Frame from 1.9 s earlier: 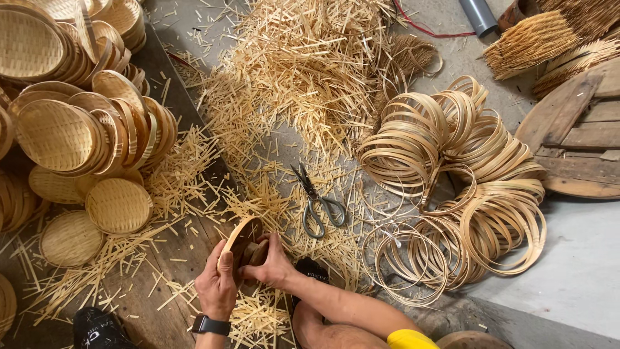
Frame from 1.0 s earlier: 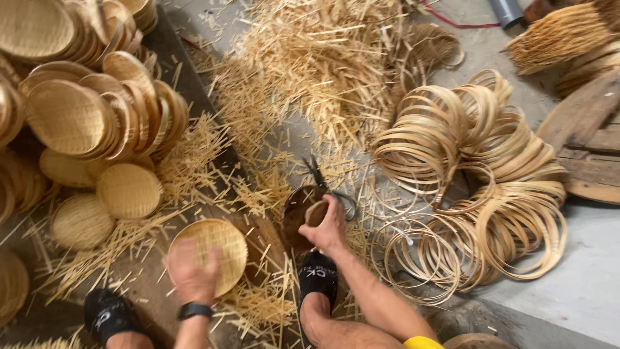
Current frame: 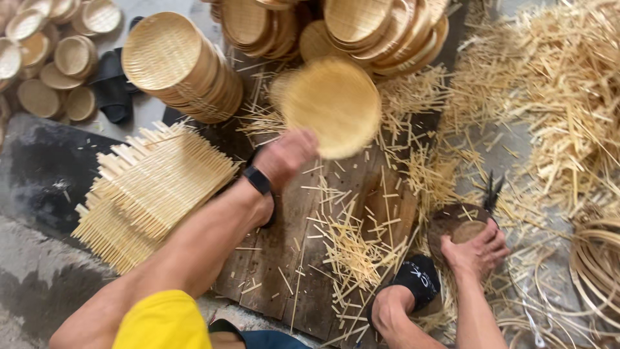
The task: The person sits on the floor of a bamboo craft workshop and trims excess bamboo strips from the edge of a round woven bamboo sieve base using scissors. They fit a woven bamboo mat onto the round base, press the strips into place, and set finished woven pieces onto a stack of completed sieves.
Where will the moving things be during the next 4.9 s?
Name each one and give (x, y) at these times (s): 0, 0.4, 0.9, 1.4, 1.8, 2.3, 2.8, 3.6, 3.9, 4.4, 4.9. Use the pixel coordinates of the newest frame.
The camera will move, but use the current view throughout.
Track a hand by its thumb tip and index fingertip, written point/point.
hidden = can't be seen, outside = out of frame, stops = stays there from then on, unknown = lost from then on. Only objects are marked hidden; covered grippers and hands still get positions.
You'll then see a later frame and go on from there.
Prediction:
round woven bamboo sieve: (330, 108) (152, 36) (162, 44) (159, 53) stops
round dark wooden mold with knob: (464, 234) (461, 229) (462, 227) (420, 201) (396, 204) (371, 198) hidden hidden hidden hidden hidden
woven bamboo mat: (167, 177) (167, 177) (167, 177) (152, 169) (160, 167) (248, 128) (374, 203) (367, 209) (367, 212) (362, 215) (360, 217)
left hand: (302, 153)/(312, 143) (170, 78)/(176, 72) (177, 81)/(182, 70) (223, 176)/(197, 143) (198, 195)/(189, 182) (224, 161)/(222, 166) (347, 225)/(345, 200) (335, 206)/(323, 175) (346, 251)/(377, 227) (342, 258)/(369, 227) (340, 255)/(367, 226)
right hand: (447, 237)/(494, 219) (447, 234)/(496, 216) (448, 234)/(497, 215) (450, 215)/(428, 192) (430, 215)/(419, 211) (423, 217)/(418, 209) (405, 222)/(409, 213) (396, 226)/(405, 219) (392, 229)/(404, 225) outside outside

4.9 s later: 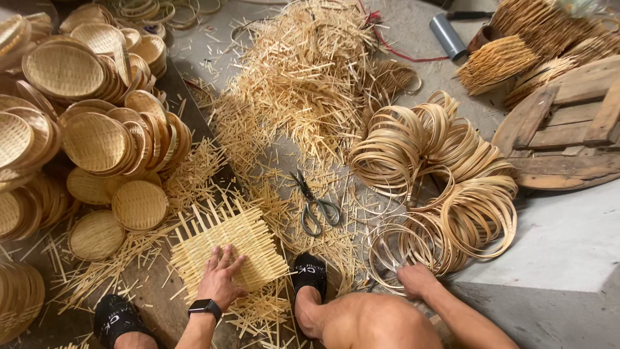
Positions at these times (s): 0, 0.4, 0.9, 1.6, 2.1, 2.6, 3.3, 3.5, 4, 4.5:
thin bamboo hoop: (399, 257) (405, 250) (303, 224) (265, 289) (277, 304) (203, 237) (217, 250) (215, 239) (221, 249) (223, 250)
left hand: (243, 293)/(243, 255) (248, 276)/(235, 244) (234, 201)/(258, 199) (210, 219)/(240, 230) (188, 223)/(212, 264) (133, 236)/(163, 236) (151, 229)/(158, 250) (164, 233)/(170, 237) (196, 256)/(190, 255) (199, 260)/(192, 258)
right hand: (404, 284)/(404, 282) (405, 263)/(405, 260) (342, 260)/(343, 252) (241, 240)/(244, 224) (217, 257)/(225, 246) (214, 285)/(227, 269) (250, 196)/(251, 212) (258, 213)/(259, 207) (257, 231)/(256, 224) (258, 227)/(259, 224)

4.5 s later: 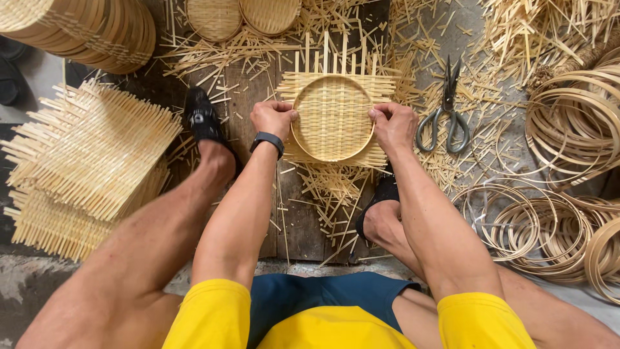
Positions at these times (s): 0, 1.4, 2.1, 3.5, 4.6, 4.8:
woven bamboo mat: (332, 118) (343, 108) (335, 109) (346, 117) (350, 122) (349, 123)
thin bamboo hoop: (332, 117) (340, 111) (335, 107) hidden (350, 121) (349, 122)
dark metal scissors: (446, 110) (446, 110) (446, 110) (454, 115) (399, 126) (405, 120)
left hand: (297, 109)/(291, 103) (346, 60)/(348, 56) (344, 48)/(342, 51) (364, 128)/(358, 92) (372, 140)/(361, 96) (368, 144)/(366, 100)
right hand: (372, 111)/(375, 107) (313, 152)/(310, 109) (342, 67)/(339, 68) (437, 129)/(441, 126) (414, 133)/(428, 135) (410, 129)/(429, 122)

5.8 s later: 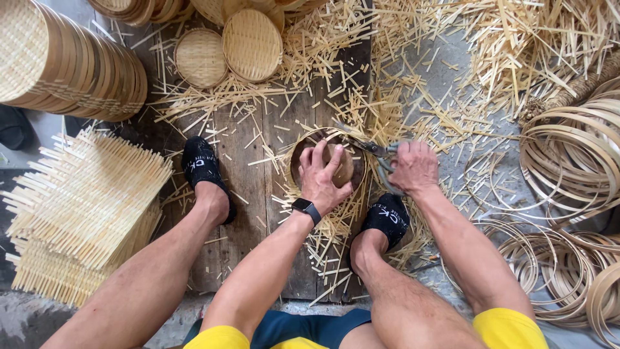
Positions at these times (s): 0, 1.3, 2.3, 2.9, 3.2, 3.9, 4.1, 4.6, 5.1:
round dark wooden mold with knob: (327, 166) (326, 165) (324, 166) (324, 172) (322, 173) (331, 180) (332, 179) (325, 186) (324, 174)
thin bamboo hoop: (327, 165) (326, 164) (324, 166) (324, 172) (322, 173) (332, 176) (333, 176) (325, 184) (326, 174)
dark metal scissors: (378, 151) (377, 149) (384, 153) (377, 151) (396, 140) (426, 138) stops
left hand: (346, 187)/(341, 147) (340, 194)/(351, 161) (336, 193)/(345, 154) (320, 199)/(354, 178) (316, 204)/(348, 181) (346, 134)/(337, 131) (349, 133)/(342, 132) (298, 165)/(293, 165) (299, 187)/(302, 187)
right hand: (400, 161)/(407, 153) (396, 152)/(405, 149) (399, 159)/(409, 151) (390, 163)/(404, 146) (406, 152)/(420, 153) (359, 167)/(363, 163) (359, 167)/(363, 166) (359, 184)/(364, 185) (354, 190)/(355, 190)

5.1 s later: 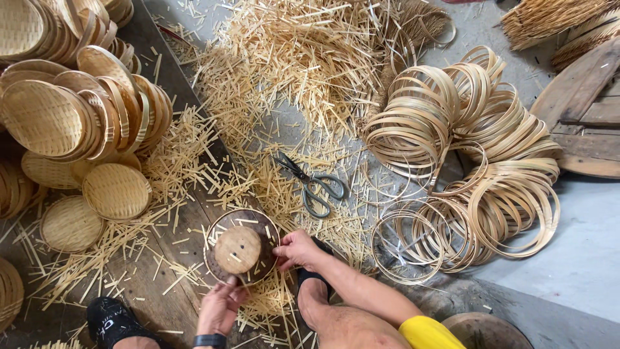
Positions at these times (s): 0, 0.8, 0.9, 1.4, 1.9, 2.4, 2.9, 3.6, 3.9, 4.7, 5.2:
round dark wooden mold with knob: (241, 248) (252, 246) (253, 245) (283, 225) (314, 195) (312, 189) (311, 186) (292, 183) (244, 194) (234, 220) hidden
woven bamboo mat: hidden (239, 241) (241, 240) (197, 250) (222, 230) (181, 205) outside outside outside stops
thin bamboo hoop: (243, 247) (240, 241) (242, 240) (197, 250) (222, 230) (181, 205) outside outside outside stops
woven bamboo mat: outside outside outside outside outside outside outside outside outside (19, 287) (233, 226)
left hand: (227, 273)/(231, 271) (236, 256)/(226, 240) (233, 243)/(228, 231) (159, 264)/(172, 257) (198, 269)/(187, 256) (155, 261)/(166, 243) outside outside outside (8, 338)/(7, 347) (224, 258)/(200, 242)
right hand: (269, 247)/(271, 246) (245, 261)/(263, 227) (241, 266)/(264, 227) (288, 226)/(286, 199) (303, 214)/(309, 179) (306, 206)/(310, 171) (307, 202)/(310, 166) (291, 184)/(295, 164) (258, 200)/(248, 186) (266, 210)/(274, 223) (258, 215)/(258, 202)

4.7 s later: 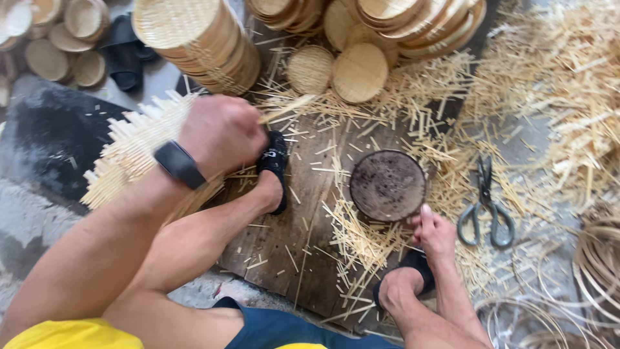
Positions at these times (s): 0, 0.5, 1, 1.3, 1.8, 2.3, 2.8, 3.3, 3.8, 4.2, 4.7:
woven bamboo mat: (281, 109) (399, 194) (385, 195) (387, 200) stops
thin bamboo hoop: hidden hidden hidden hidden (567, 309) (500, 234) (436, 221) (396, 201) (384, 197) stops
left hand: (250, 133)/(244, 137) (366, 207)/(364, 180) (352, 182)/(335, 160) (369, 208)/(374, 172) (375, 216)/(379, 186) (429, 191)/(440, 195) (382, 160)/(386, 177) (364, 163)/(364, 160) (358, 174)/(356, 166) (359, 177)/(355, 170) (358, 179)/(353, 172)
right hand: (423, 205)/(412, 218) (419, 204)/(426, 194) (419, 206)/(436, 199) (489, 266)/(501, 264) (522, 305)/(520, 298) (482, 304)/(482, 292) (526, 201)/(500, 227) (454, 207)/(454, 200) (422, 203)/(427, 195) stops

